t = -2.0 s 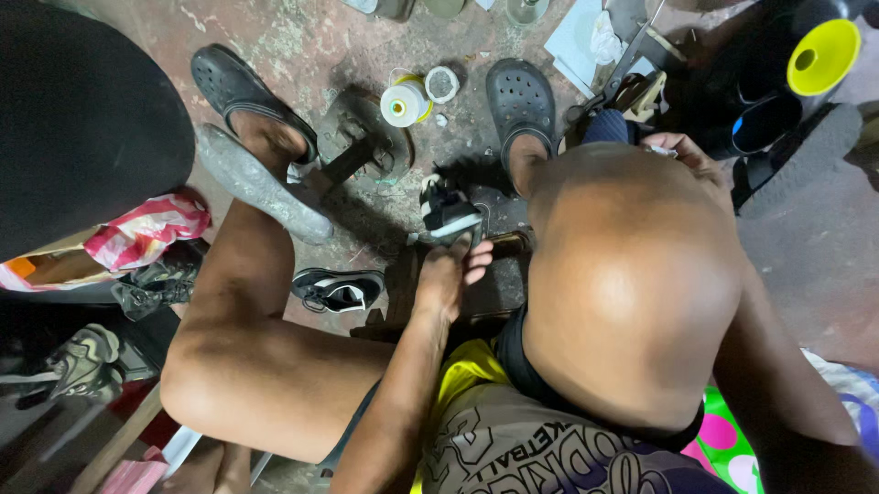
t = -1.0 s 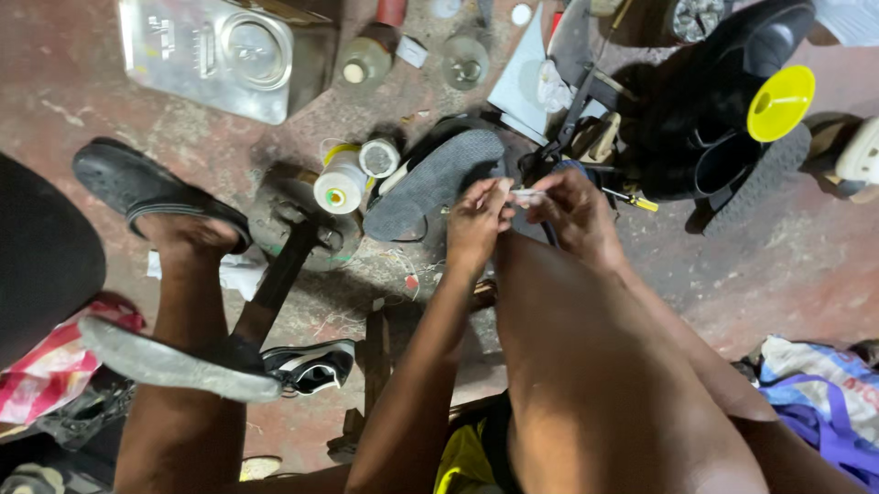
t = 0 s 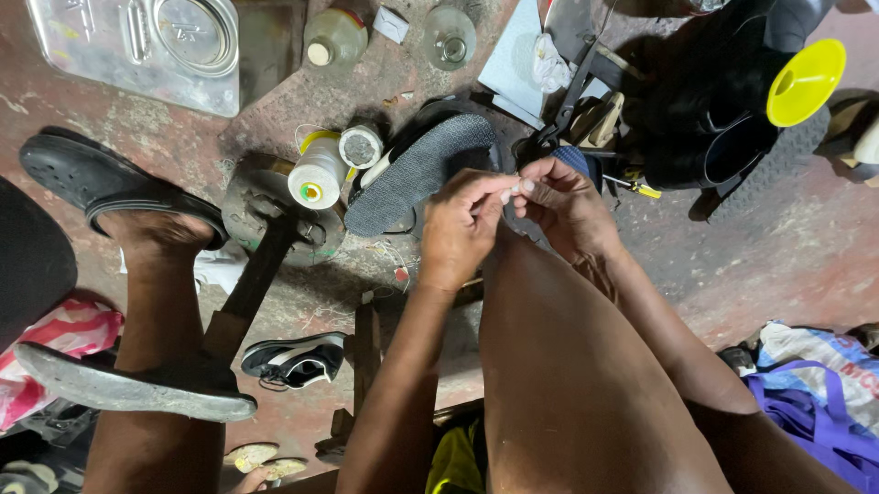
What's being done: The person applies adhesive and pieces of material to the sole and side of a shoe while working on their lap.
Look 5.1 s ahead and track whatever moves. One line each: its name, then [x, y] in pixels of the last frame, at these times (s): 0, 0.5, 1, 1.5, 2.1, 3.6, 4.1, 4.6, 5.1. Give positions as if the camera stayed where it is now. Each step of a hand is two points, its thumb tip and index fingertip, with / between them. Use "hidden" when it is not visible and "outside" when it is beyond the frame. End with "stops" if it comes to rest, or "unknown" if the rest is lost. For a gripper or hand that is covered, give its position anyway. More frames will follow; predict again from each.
black and white sneaker with peeling sole: [416, 166] [416, 166] [416, 166] [416, 166] [416, 166] [416, 166] [416, 166] [416, 166] [412, 196]
small white cloth wad: [518, 189] [504, 185] [523, 149] [531, 74] [516, 64] [584, 41] [574, 126] [568, 134] [620, 182]
clear glass bottle: [449, 37] [449, 37] [449, 37] [461, 46] [475, 98] [460, 65] [433, 42] stops
left hand: [504, 190]/[512, 176] [508, 188]/[491, 175] [461, 108]/[419, 54] [475, 64]/[438, 5] [465, 145]/[443, 67] [455, 100]/[446, 15] [466, 87]/[438, 15] [529, 147]/[491, 103] [447, 237]/[418, 247]
right hand: [528, 181]/[526, 177] [518, 185]/[510, 182] [531, 149]/[529, 143] [531, 78]/[532, 72] [528, 60]/[524, 52] [596, 37]/[589, 43] [588, 121]/[584, 114] [582, 129]/[579, 124] [638, 180]/[634, 179]

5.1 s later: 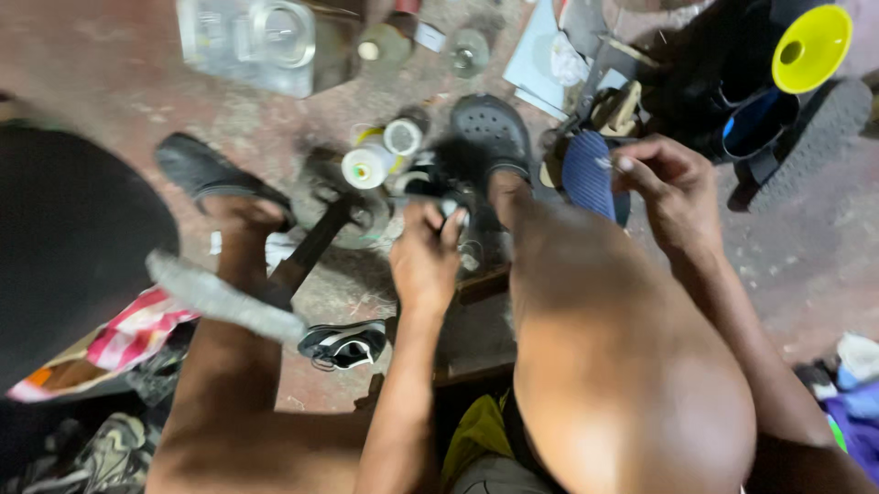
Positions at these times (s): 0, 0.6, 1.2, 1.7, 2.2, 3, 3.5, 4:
black and white sneaker with peeling sole: [431, 189] outside outside outside outside outside outside outside
small white cloth wad: [607, 163] [742, 233] [541, 477] hidden hidden outside outside outside
left hand: [457, 218]/[432, 225] outside outside outside outside outside outside outside
right hand: [622, 160]/[619, 160] [768, 249]/[760, 257] outside/[565, 467] unknown

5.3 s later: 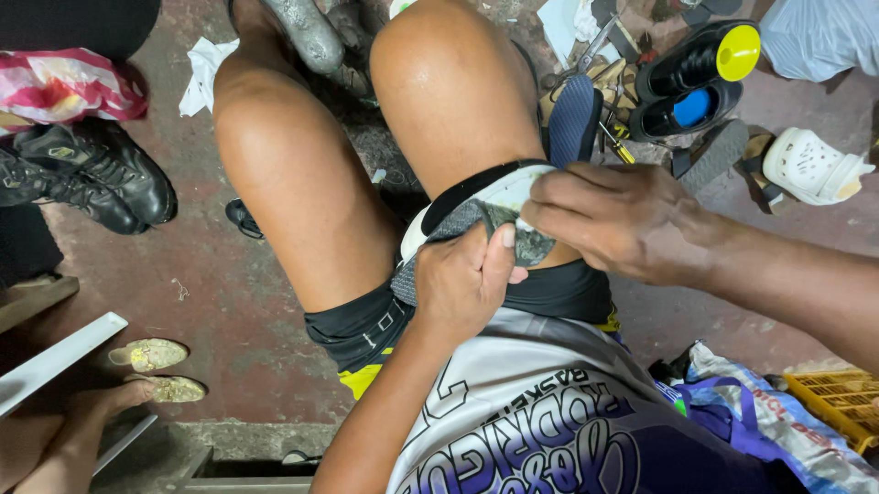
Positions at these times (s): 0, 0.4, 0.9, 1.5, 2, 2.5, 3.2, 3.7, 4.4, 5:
black and white sneaker with peeling sole: [467, 220] [478, 215] [492, 197] [490, 183] [493, 176] [495, 180] [486, 176] [488, 164] [486, 164] [487, 177]
small white cloth wad: [523, 224] [529, 214] [540, 228] [531, 207] [531, 202] [532, 208] [525, 213] [534, 207] [525, 204] [529, 216]
left hand: [512, 227]/[511, 241] [542, 229]/[529, 264] [507, 214]/[509, 274] [509, 198]/[502, 257] [521, 191]/[501, 259] [510, 198]/[492, 250] [484, 188]/[476, 255] [526, 177]/[492, 223] [517, 189]/[487, 233] [490, 189]/[483, 247]
right hand: [564, 235]/[526, 208] [561, 220]/[539, 203] [575, 221]/[543, 212] [556, 205]/[538, 195] [545, 203]/[545, 193] [550, 208]/[549, 193] [562, 206]/[533, 197] [546, 205]/[541, 193] [536, 202]/[537, 191] [541, 210]/[534, 206]

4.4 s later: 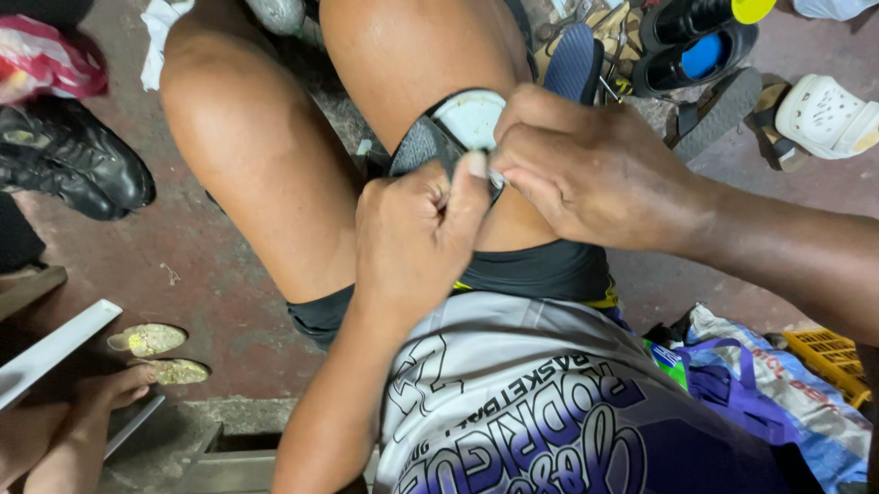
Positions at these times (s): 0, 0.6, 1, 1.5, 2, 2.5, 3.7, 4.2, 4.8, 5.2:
black and white sneaker with peeling sole: [449, 137] [452, 151] [446, 144] [450, 150] [444, 151] [437, 144] [430, 147] [461, 125] [442, 137] [436, 145]
small white cloth wad: [496, 178] [501, 192] [484, 180] [487, 184] [489, 188] [475, 170] [450, 163] [475, 154] [479, 160] [479, 172]
left hand: [483, 163]/[457, 213] [453, 165]/[455, 228] [461, 168]/[462, 220] [464, 188]/[456, 230] [455, 187]/[452, 233] [464, 186]/[455, 220] [458, 188]/[459, 223] [455, 158]/[428, 110] [488, 173]/[424, 199] [442, 160]/[436, 171]
right hand: [507, 176]/[507, 164] [514, 185]/[506, 180] [495, 175]/[501, 171] [500, 178]/[503, 168] [503, 186]/[496, 175] [489, 162]/[487, 158] [472, 158]/[466, 145] [494, 159]/[494, 144] [501, 166]/[497, 156] [502, 168]/[491, 159]

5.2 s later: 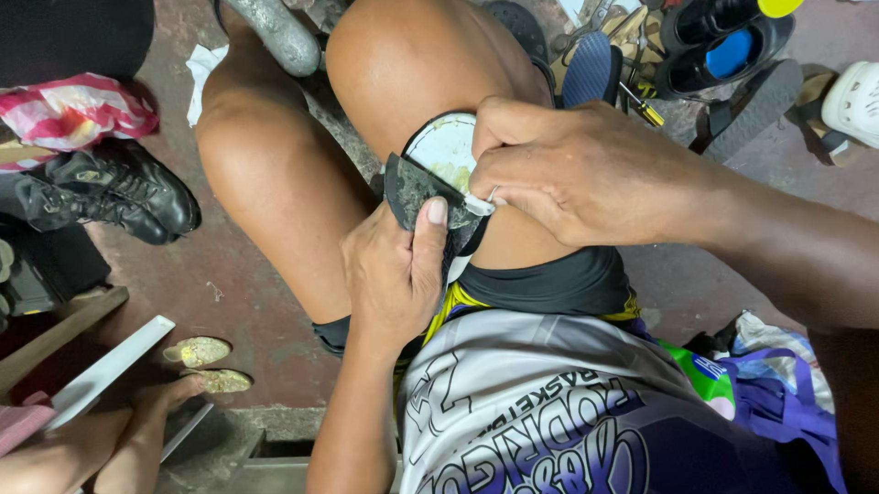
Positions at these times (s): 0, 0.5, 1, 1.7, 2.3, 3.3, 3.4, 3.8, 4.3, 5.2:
black and white sneaker with peeling sole: [435, 178] [430, 179] [429, 182] [411, 196] [406, 241] [370, 224] [370, 224] [348, 226] [378, 212] [375, 189]
small white cloth wad: [478, 204] [468, 206] [460, 206] [432, 180] [443, 201] [493, 229] [494, 213] [488, 197] [492, 213] [466, 163]
left hand: [441, 195]/[436, 203] [440, 206]/[437, 217] [442, 218]/[441, 217] [436, 206]/[367, 175] [403, 199]/[344, 219] [488, 265]/[458, 270] [487, 251]/[458, 257] [479, 240]/[457, 239] [471, 242]/[457, 242] [470, 227]/[444, 234]
right hand: [500, 201]/[490, 192] [484, 200]/[487, 193] [484, 207]/[475, 197] [479, 201]/[439, 180] [500, 217]/[460, 205] [511, 238]/[498, 224] [508, 221]/[495, 206] [501, 206]/[495, 189] [505, 194]/[497, 194] [486, 155]/[480, 151]

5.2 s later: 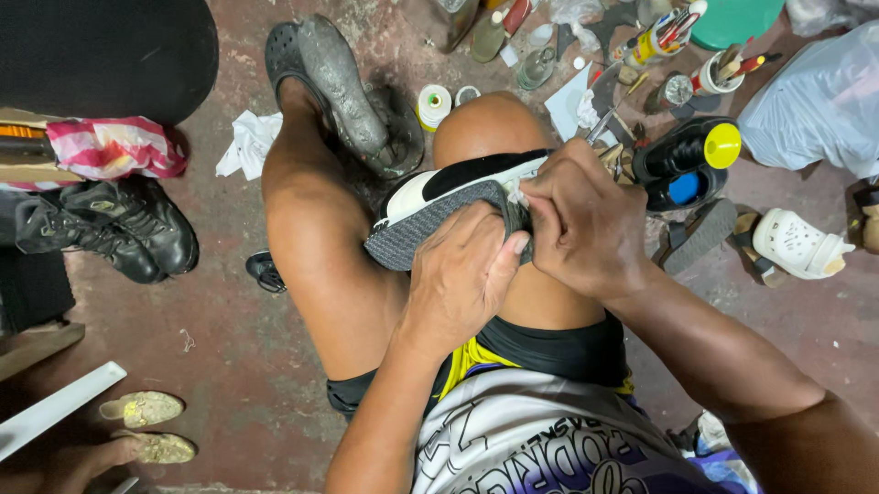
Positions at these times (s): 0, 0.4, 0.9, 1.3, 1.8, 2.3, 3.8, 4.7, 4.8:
black and white sneaker with peeling sole: [450, 206] [449, 203] [445, 203] [447, 208] [473, 201] [476, 191] [487, 184] [509, 161] [505, 160]
small white cloth wad: [518, 195] [509, 188] [509, 184] [530, 178] [535, 200] [540, 219] [538, 218] [588, 230] [592, 222]
left hand: [523, 238]/[498, 246] [521, 235]/[495, 245] [520, 235]/[496, 244] [517, 235]/[494, 245] [558, 240]/[508, 247] [520, 228]/[490, 235] [507, 208]/[493, 211] [480, 178]/[475, 214] [485, 166]/[490, 197]
right hand: [531, 192]/[532, 186] [524, 189]/[530, 183] [521, 190]/[518, 180] [532, 184]/[540, 173] [558, 230]/[556, 219] [549, 214]/[552, 209] [548, 222]/[546, 209] [589, 246]/[588, 229] [599, 229]/[585, 215]

